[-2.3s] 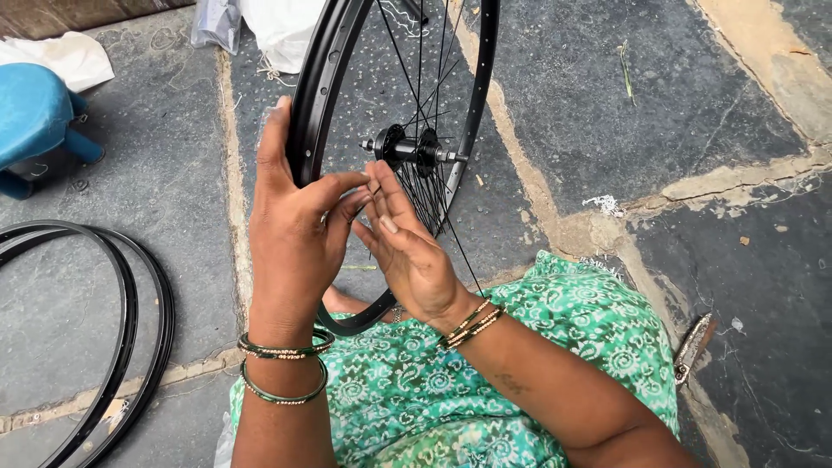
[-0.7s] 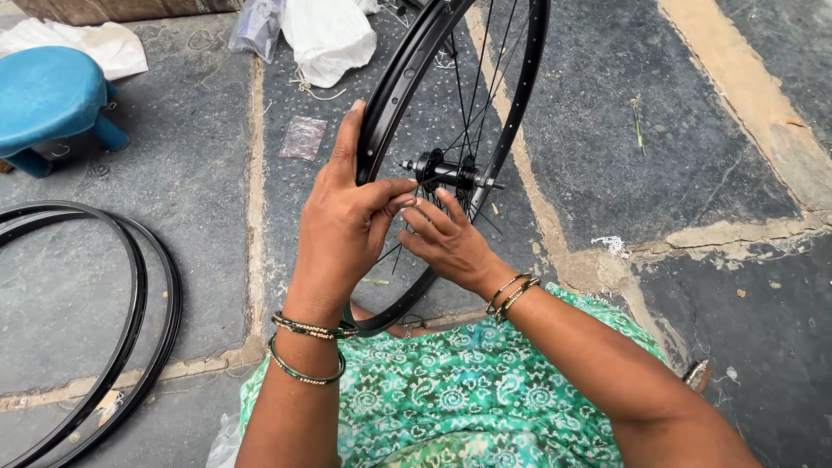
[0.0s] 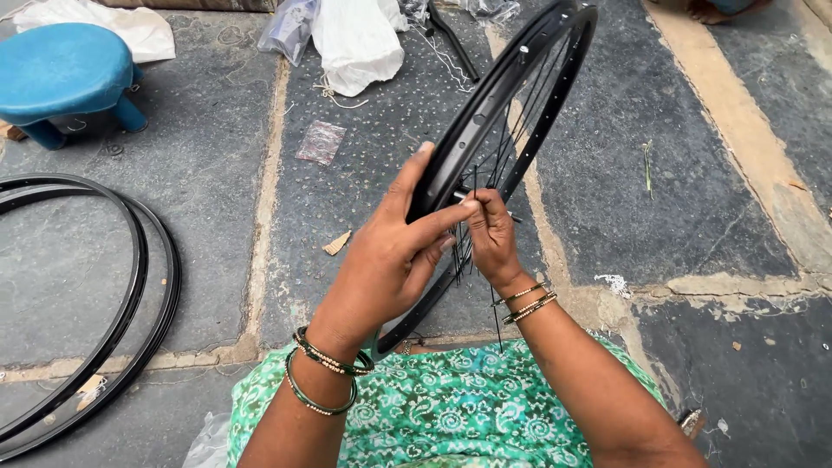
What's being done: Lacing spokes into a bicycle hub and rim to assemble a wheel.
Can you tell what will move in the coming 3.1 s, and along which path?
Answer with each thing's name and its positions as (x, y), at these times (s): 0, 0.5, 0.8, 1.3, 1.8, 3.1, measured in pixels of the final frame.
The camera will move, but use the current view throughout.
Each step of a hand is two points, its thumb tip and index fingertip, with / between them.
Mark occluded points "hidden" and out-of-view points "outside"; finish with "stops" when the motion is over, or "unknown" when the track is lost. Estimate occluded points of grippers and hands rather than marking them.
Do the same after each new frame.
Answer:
left hand: (450, 241)/(461, 210) (425, 228)/(420, 174) (425, 233)/(429, 184) (428, 232)/(435, 182) (433, 237)/(435, 199) (428, 221)/(442, 193)
right hand: (471, 204)/(463, 205) (474, 201)/(466, 202) (475, 200)/(465, 196) (481, 195)/(473, 183) stops

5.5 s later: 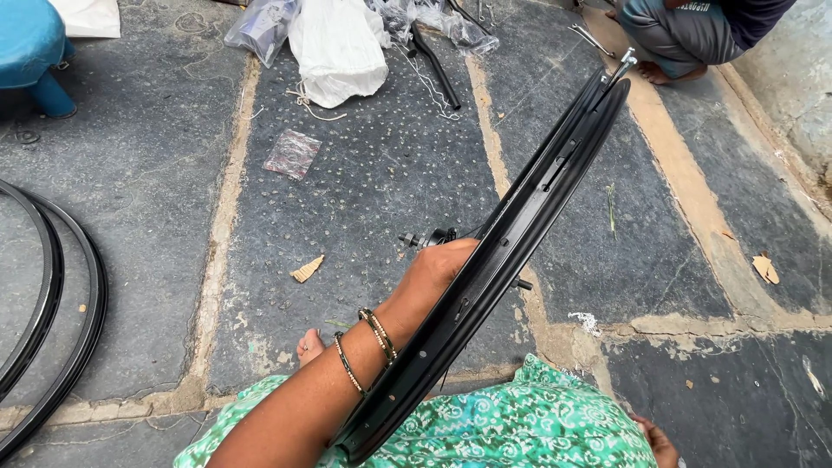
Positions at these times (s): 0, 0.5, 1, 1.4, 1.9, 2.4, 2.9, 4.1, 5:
black bicycle wheel with hub and spokes: (491, 264) (484, 269) (473, 279) (473, 279) (474, 272) (470, 278) (474, 281) (468, 279) (466, 275)
silver spoke nipple: hidden (657, 274) hidden hidden hidden hidden hidden (441, 325) (437, 322)
right hand: (650, 426)/(645, 422) (681, 271)/(677, 261) (607, 139)/(592, 108) (584, 136)/(574, 134) (563, 141)/(581, 127) (576, 131)/(562, 124) (577, 143)/(575, 133) (453, 317)/(467, 312) (441, 317)/(450, 314)

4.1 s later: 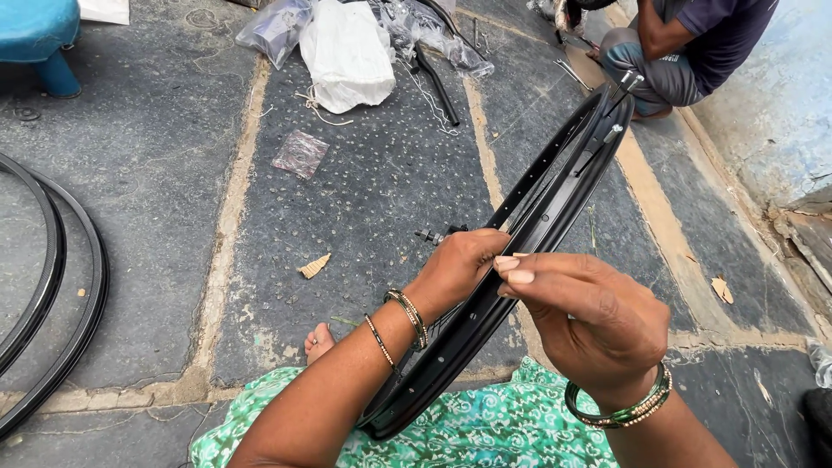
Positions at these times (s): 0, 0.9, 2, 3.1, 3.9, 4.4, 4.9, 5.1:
black bicycle wheel with hub and spokes: (501, 257) (500, 254) (503, 255) (502, 251) (524, 246) (518, 239) (545, 224) (490, 223)
silver spoke nipple: (501, 279) (497, 277) (490, 269) hidden (558, 140) (522, 157) (551, 128) (562, 143)
left hand: (503, 257)/(504, 249) (500, 255)/(501, 251) (502, 263)/(506, 253) (499, 261)/(502, 253) (441, 283)/(444, 253) (480, 303)/(453, 246) (502, 266)/(475, 211) (505, 280)/(480, 222)
right hand: (508, 275)/(529, 265) (497, 276)/(512, 269) (472, 284)/(498, 262) (477, 290)/(495, 255) (476, 277)/(498, 224) (474, 363)/(481, 327) (445, 285)/(472, 261) (446, 288)/(460, 272)

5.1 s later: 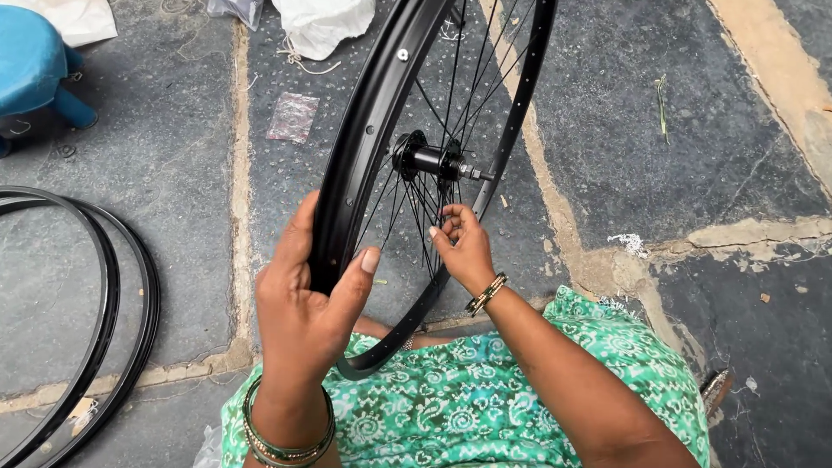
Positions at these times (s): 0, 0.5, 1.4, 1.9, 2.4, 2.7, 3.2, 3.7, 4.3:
black bicycle wheel with hub and spokes: (429, 159) (423, 172) (427, 171) (437, 172) (440, 170) (436, 172) (437, 171) (439, 175) (426, 181)
silver spoke nipple: (403, 55) (372, 64) (400, 62) (406, 57) (407, 60) (403, 58) (409, 59) (406, 59) (402, 59)
left hand: (367, 248)/(327, 188) (352, 253)/(291, 188) (385, 267)/(383, 248) (390, 273)/(383, 252) (393, 277)/(387, 254) (392, 274)/(386, 254) stops
right hand: (433, 231)/(449, 209) (488, 233)/(486, 234) (401, 259)/(399, 243) (429, 239)/(428, 207) (432, 234)/(438, 207) (437, 225)/(446, 202) (450, 217)/(452, 200) (453, 270)/(458, 254) (410, 294)/(408, 292)

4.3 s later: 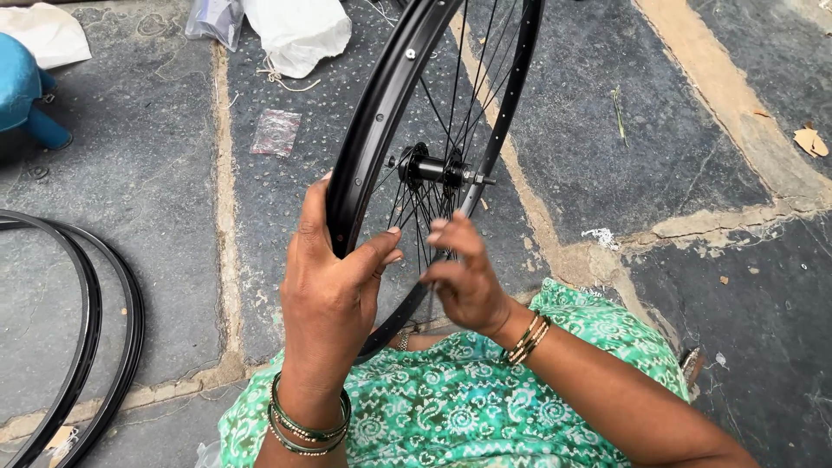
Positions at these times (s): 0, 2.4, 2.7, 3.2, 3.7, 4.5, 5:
black bicycle wheel with hub and spokes: (433, 166) (446, 174) (431, 190) (431, 193) (407, 204) (418, 152) (434, 165)
silver spoke nipple: (411, 53) (473, 84) (466, 93) (476, 93) (456, 100) (431, 76) (458, 83)
left hand: (399, 255)/(393, 234) (421, 265)/(434, 214) (417, 268)/(430, 216) (427, 266)/(440, 211) (400, 273)/(412, 216) (387, 253)/(403, 203) (401, 264)/(410, 209)
right hand: (413, 283)/(412, 282) (644, 360)/(649, 351) (659, 270)/(665, 263) (586, 273)/(612, 271) (503, 284)/(502, 282) (675, 374)/(676, 367) (643, 371)/(645, 362)

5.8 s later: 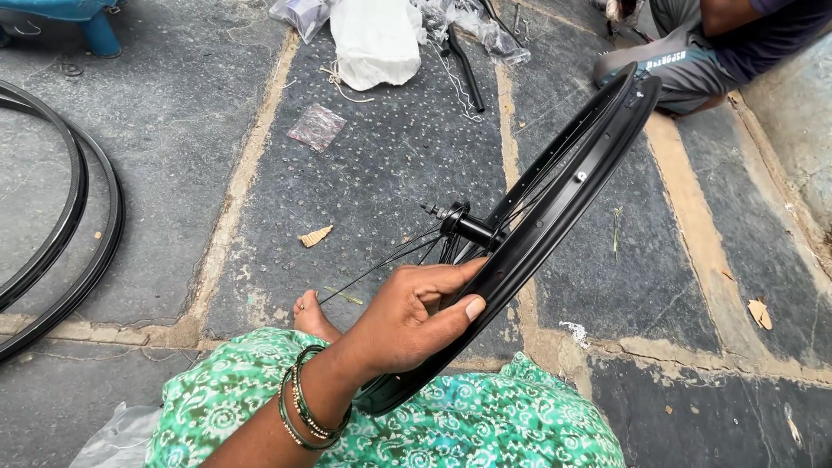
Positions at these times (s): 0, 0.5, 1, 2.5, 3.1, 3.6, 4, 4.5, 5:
black bicycle wheel with hub and spokes: (504, 234) (510, 246) (488, 263) (503, 264) (492, 255) (518, 251) (519, 247) (507, 249) (494, 236)
silver spoke nipple: (580, 175) (584, 186) (583, 195) (582, 196) (544, 198) (541, 199) (536, 200) (547, 196) (541, 166)
silver spoke nipple: hidden (634, 315) hidden hidden hidden hidden (457, 297) (461, 292) (464, 257)
left hand: (475, 306)/(498, 261) (481, 311)/(504, 267) (484, 318)/(503, 274) (475, 319)/(482, 312) (457, 293)/(464, 291) (456, 294)/(449, 261) (450, 298)/(449, 280) (436, 303)/(459, 271) (406, 331)/(394, 280)

